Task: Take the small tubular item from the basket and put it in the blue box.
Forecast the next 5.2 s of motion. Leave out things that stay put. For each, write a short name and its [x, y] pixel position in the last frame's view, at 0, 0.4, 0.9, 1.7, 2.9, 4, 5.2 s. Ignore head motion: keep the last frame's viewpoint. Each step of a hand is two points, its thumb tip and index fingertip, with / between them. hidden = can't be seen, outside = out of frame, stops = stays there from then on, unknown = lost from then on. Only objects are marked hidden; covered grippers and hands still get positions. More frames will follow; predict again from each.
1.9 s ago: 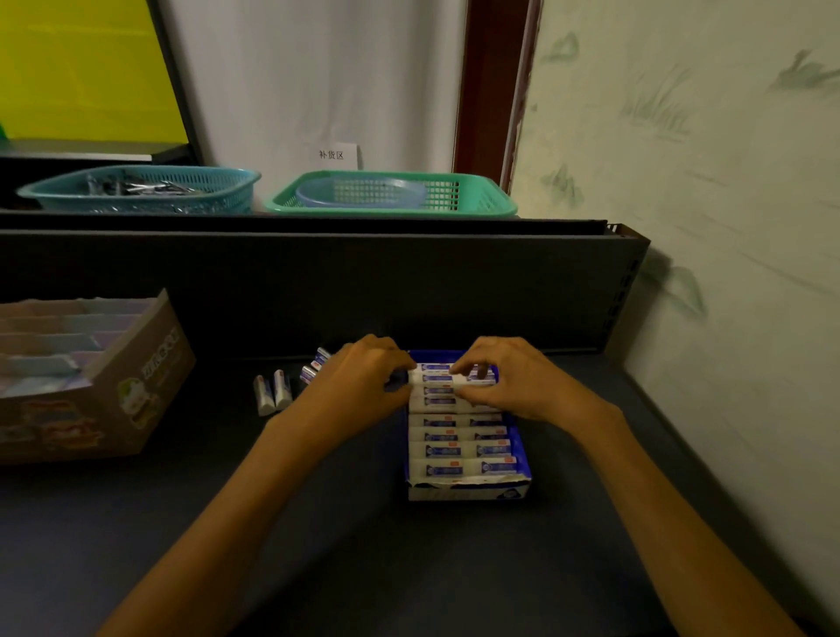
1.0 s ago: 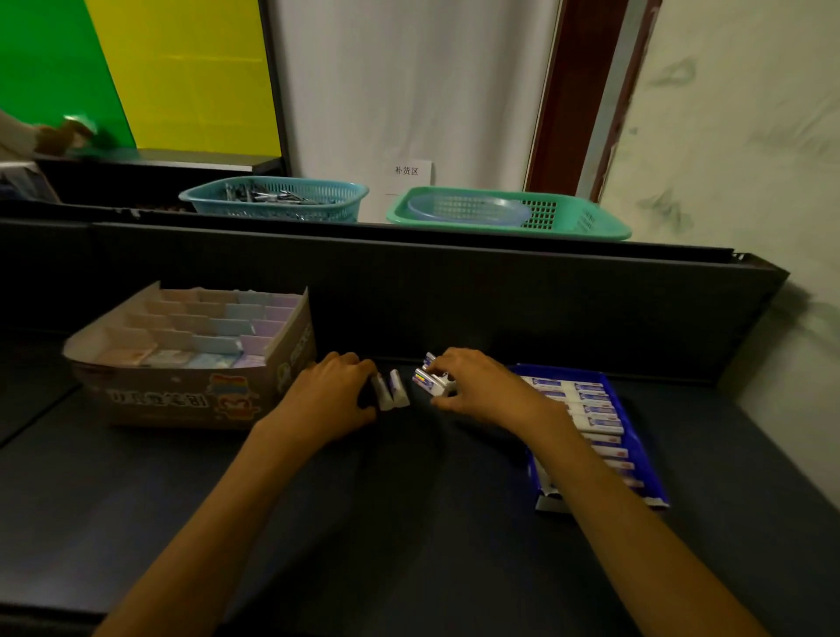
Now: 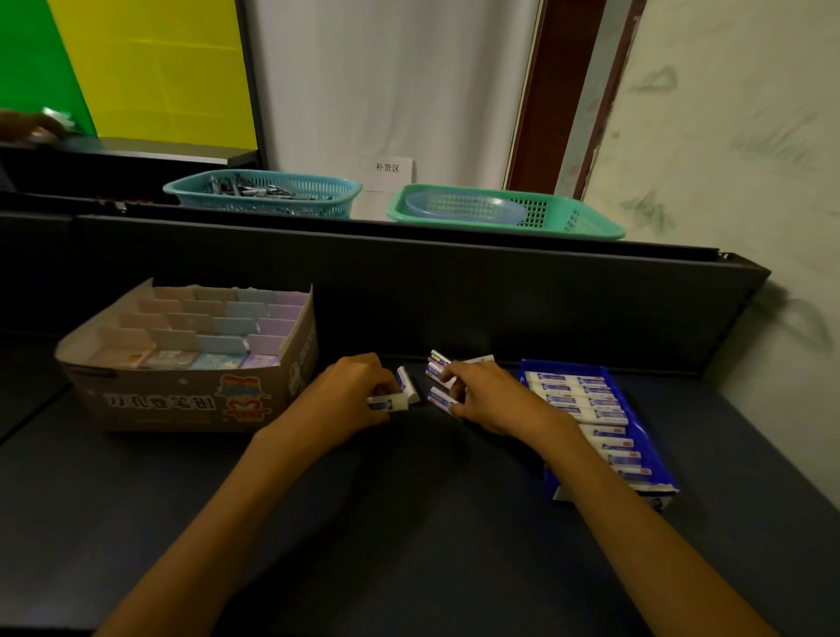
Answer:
small white tube with blue label: [387, 402] [405, 398] [439, 391] [529, 391] [560, 426] hidden hidden
small white tube with blue label: [444, 401] [456, 412] [494, 392] [600, 391] [608, 429] hidden hidden
left hand: [388, 408]/[400, 380] [410, 406]/[416, 376] [448, 404]/[457, 379] [544, 397]/[550, 374] [573, 424]/[580, 404] [461, 389]/[459, 347] [404, 394]/[411, 382]
right hand: [447, 407]/[437, 372] [462, 419]/[449, 387] [489, 405]/[481, 382] [603, 398]/[594, 382] [613, 434]/[593, 412] [514, 391]/[501, 362] [447, 394]/[434, 367]

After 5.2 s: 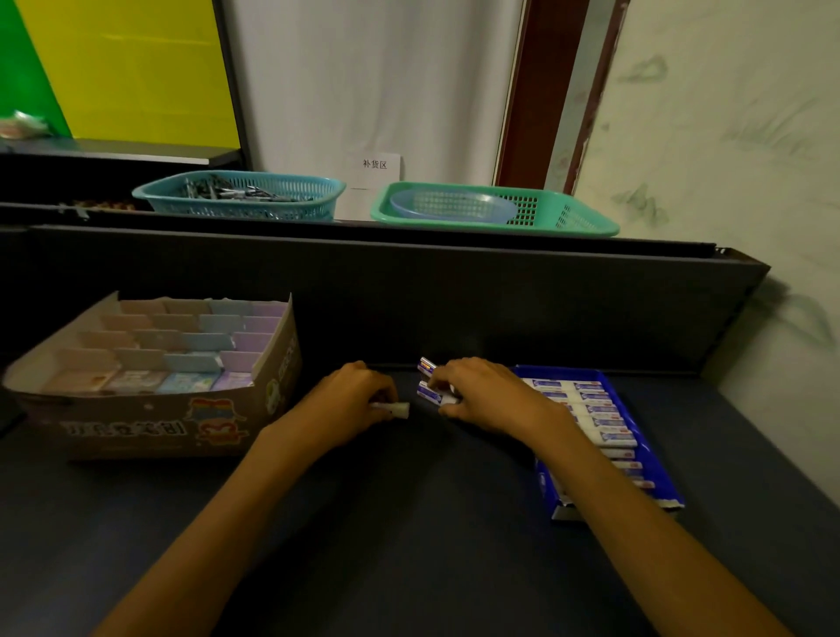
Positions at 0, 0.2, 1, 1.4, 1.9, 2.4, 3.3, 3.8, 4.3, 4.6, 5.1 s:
small white tube with blue label: [390, 410] [392, 407] [428, 402] [490, 404] [548, 413] [574, 423] [572, 449] [571, 452] [570, 449] hidden hidden
small white tube with blue label: [436, 395] [438, 404] [476, 393] [541, 397] [620, 416] [624, 429] [620, 451] [619, 455] [624, 451] hidden hidden
left hand: [392, 408]/[400, 394] [391, 408]/[402, 386] [440, 417]/[441, 391] [500, 416]/[502, 390] [561, 424]/[563, 393] [588, 430]/[590, 399] [583, 453]/[590, 427] [582, 453]/[589, 433] [545, 417]/[544, 378] [468, 411]/[463, 364] [431, 395]/[437, 348]
right hand: [437, 405]/[423, 377] [440, 409]/[428, 387] [483, 409]/[467, 370] [538, 413]/[533, 384] [609, 425]/[604, 402] [618, 439]/[606, 414] [620, 456]/[598, 428] [623, 459]/[602, 439] [591, 421]/[575, 396] [535, 405]/[520, 375] [488, 403]/[463, 379]

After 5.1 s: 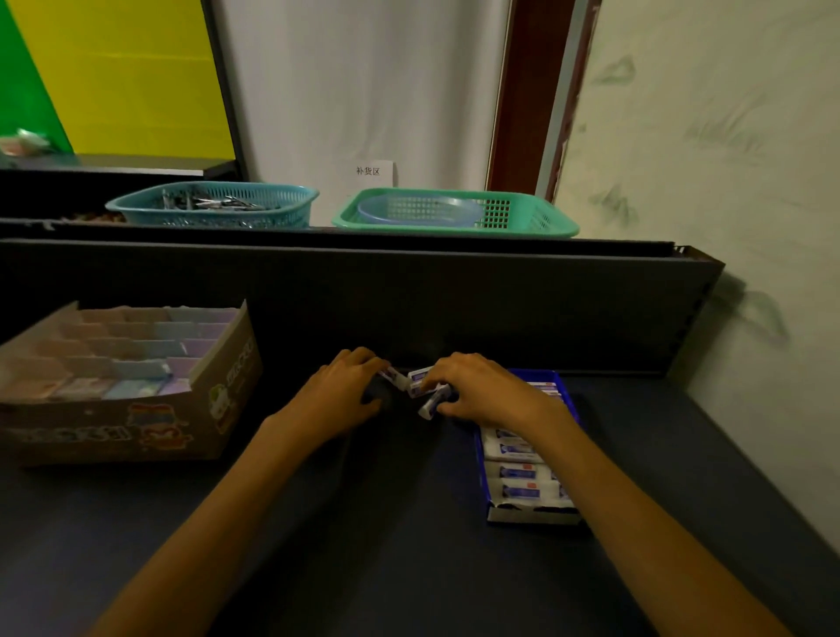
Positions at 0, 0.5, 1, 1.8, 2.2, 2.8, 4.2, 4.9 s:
small white tube with blue label: [394, 377] [389, 391] [382, 380] [444, 412] [481, 421] [524, 444] [518, 472] hidden
small white tube with blue label: [434, 402] [433, 408] [424, 401] [509, 406] [543, 416] [578, 431] [573, 477] hidden
left hand: [384, 398]/[392, 351] [385, 392]/[402, 373] [382, 389]/[391, 365] [455, 425]/[461, 396] [493, 434]/[498, 402] [541, 452]/[541, 424] [521, 469]/[534, 450] [435, 408]/[436, 386]
right hand: [438, 405]/[415, 381] [436, 408]/[418, 397] [427, 404]/[413, 383] [506, 418]/[507, 387] [536, 416]/[530, 397] [576, 442]/[569, 420] [572, 474]/[551, 454] [506, 414]/[494, 392]

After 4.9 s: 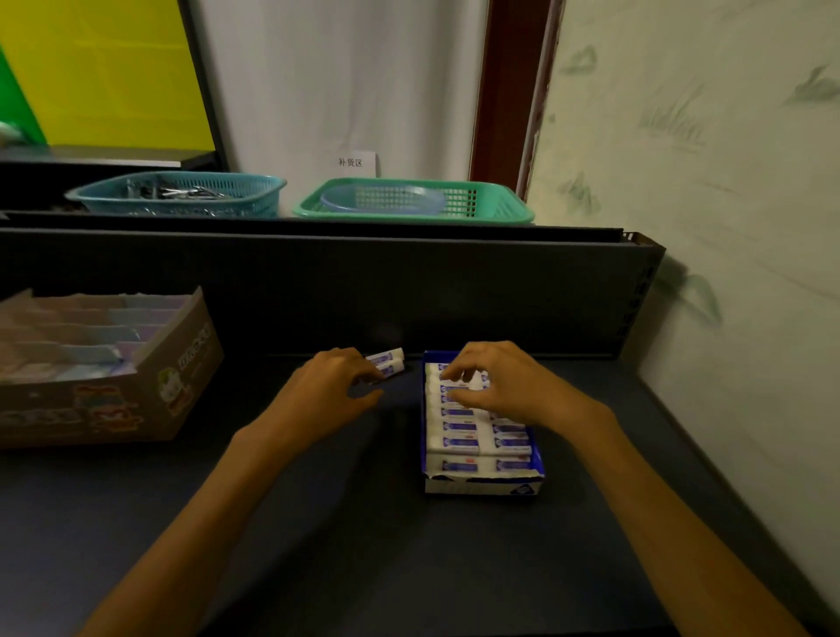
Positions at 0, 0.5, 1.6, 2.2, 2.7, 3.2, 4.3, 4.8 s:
small white tube with blue label: [383, 357] [383, 357] [352, 365] [345, 356] [383, 366] [439, 390] [457, 460] [457, 459]
small white tube with blue label: [390, 369] [377, 366] [384, 373] [380, 351] [455, 366] [489, 399] [500, 459] [506, 461]
left hand: [381, 388]/[384, 368] [351, 372]/[358, 344] [343, 370]/[356, 340] [350, 367]/[350, 341] [389, 375]/[398, 348] [442, 399]/[456, 369] [459, 459]/[473, 439] [450, 457]/[464, 439]
right hand: [448, 392]/[439, 372] [390, 371]/[373, 350] [396, 375]/[380, 359] [392, 367]/[380, 344] [448, 383]/[443, 355] [492, 409]/[488, 387] [497, 460]/[480, 438] [509, 458]/[487, 434]

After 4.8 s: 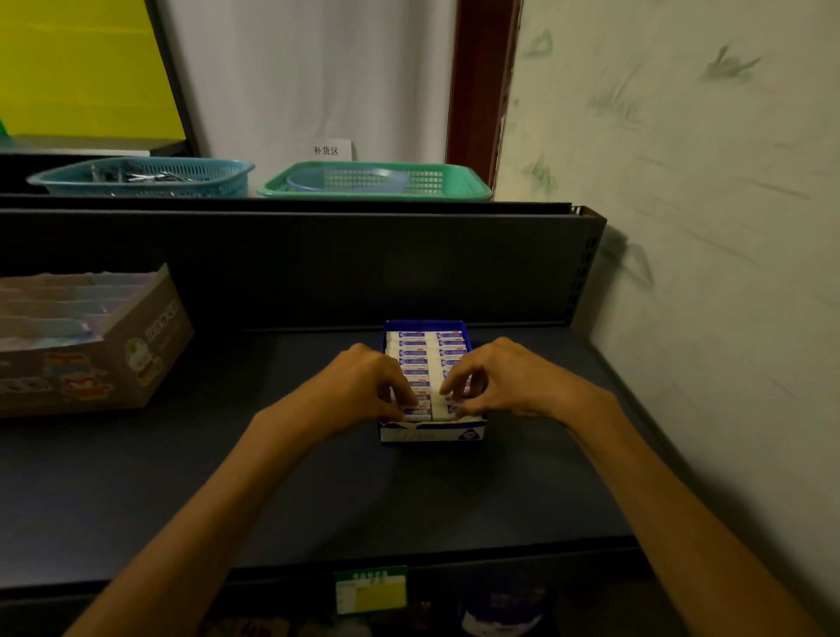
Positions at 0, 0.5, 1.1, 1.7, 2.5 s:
blue display box: [430, 381] [430, 381] [386, 361] [384, 355] [384, 355]
left hand: [404, 409]/[418, 394] [415, 400]/[411, 353] [372, 406]/[350, 342] [199, 372]/[179, 301] [84, 375]/[91, 345]
right hand: [457, 407]/[439, 388] [456, 397]/[459, 351] [396, 411]/[409, 330] [246, 381]/[252, 314] [116, 359]/[136, 317]

